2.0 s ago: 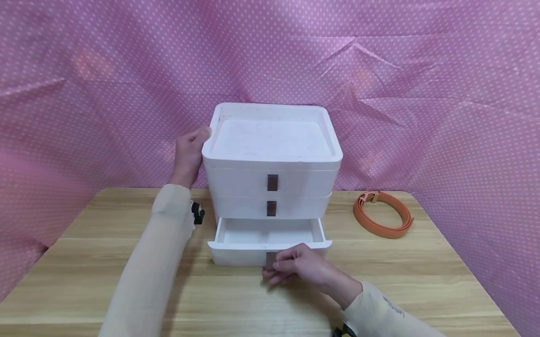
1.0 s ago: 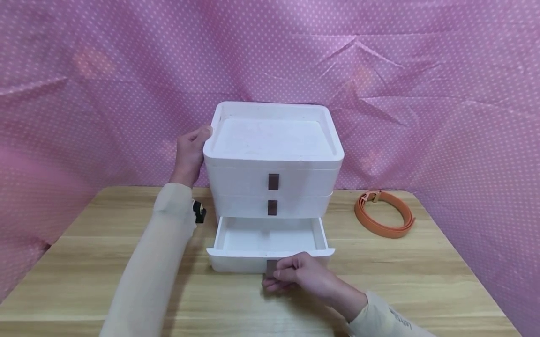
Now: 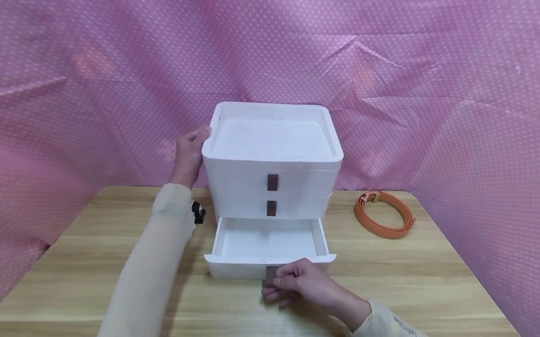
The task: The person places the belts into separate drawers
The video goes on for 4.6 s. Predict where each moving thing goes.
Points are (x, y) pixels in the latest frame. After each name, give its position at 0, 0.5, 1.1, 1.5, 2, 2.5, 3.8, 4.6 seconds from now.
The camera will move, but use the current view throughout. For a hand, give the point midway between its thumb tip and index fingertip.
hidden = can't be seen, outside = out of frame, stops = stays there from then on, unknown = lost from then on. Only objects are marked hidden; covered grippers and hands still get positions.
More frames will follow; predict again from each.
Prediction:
right hand: (270, 286) (269, 292) (267, 298) (269, 299) (278, 302) (342, 238) (373, 229) (385, 223)

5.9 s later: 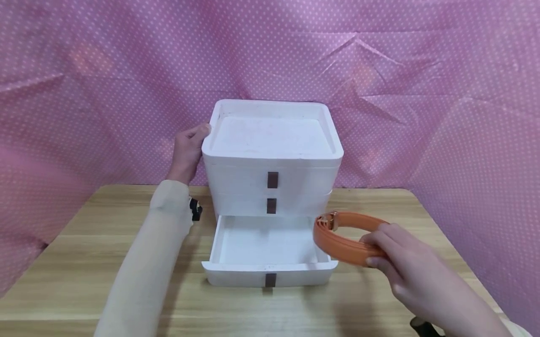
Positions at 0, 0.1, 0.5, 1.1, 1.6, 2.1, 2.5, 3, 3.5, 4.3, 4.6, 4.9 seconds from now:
coiled orange belt: (354, 239) (346, 242) (314, 243) (286, 248) (280, 246) stops
right hand: (357, 255) (353, 259) (314, 259) (289, 260) (279, 256) (278, 250) (278, 254) (276, 259) (275, 260) (280, 250) (272, 296) (273, 312)

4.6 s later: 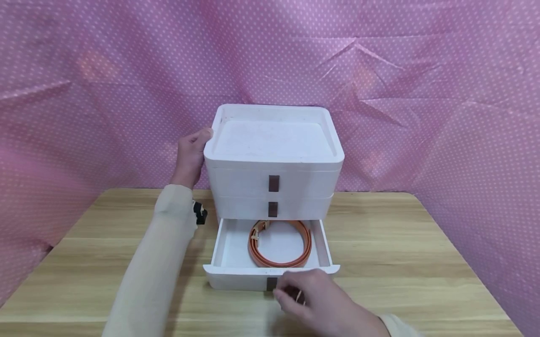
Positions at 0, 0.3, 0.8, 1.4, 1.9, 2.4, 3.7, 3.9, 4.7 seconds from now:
right hand: (273, 296) (274, 313) (271, 297) (274, 300) (269, 295) (272, 296) stops

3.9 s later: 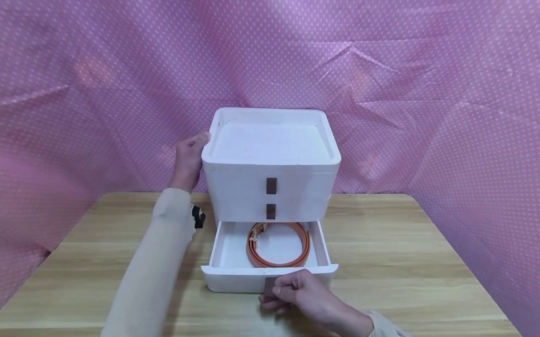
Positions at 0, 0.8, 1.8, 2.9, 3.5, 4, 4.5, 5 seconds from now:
right hand: (269, 296) (268, 293) (268, 293) (269, 291) (269, 287) (270, 284) stops

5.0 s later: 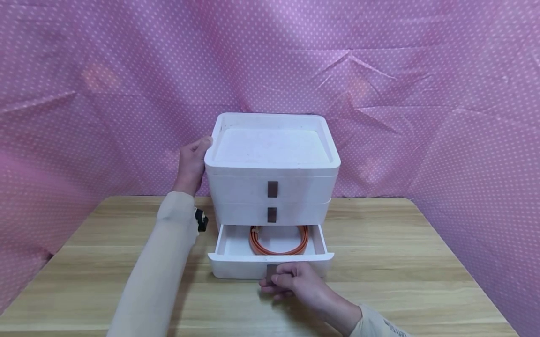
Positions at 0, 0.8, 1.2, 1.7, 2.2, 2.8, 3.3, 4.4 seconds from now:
right hand: (270, 281) (270, 276) (270, 275) (271, 274) (272, 273) (272, 272) (271, 269) (269, 266)

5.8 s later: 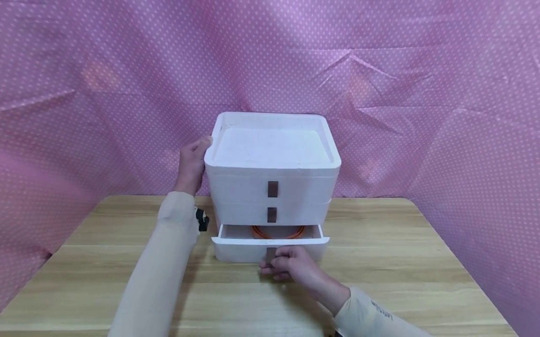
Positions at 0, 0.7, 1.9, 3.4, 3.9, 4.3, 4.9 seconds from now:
right hand: (272, 263) (271, 261) (271, 258) (269, 254) (269, 252) stops

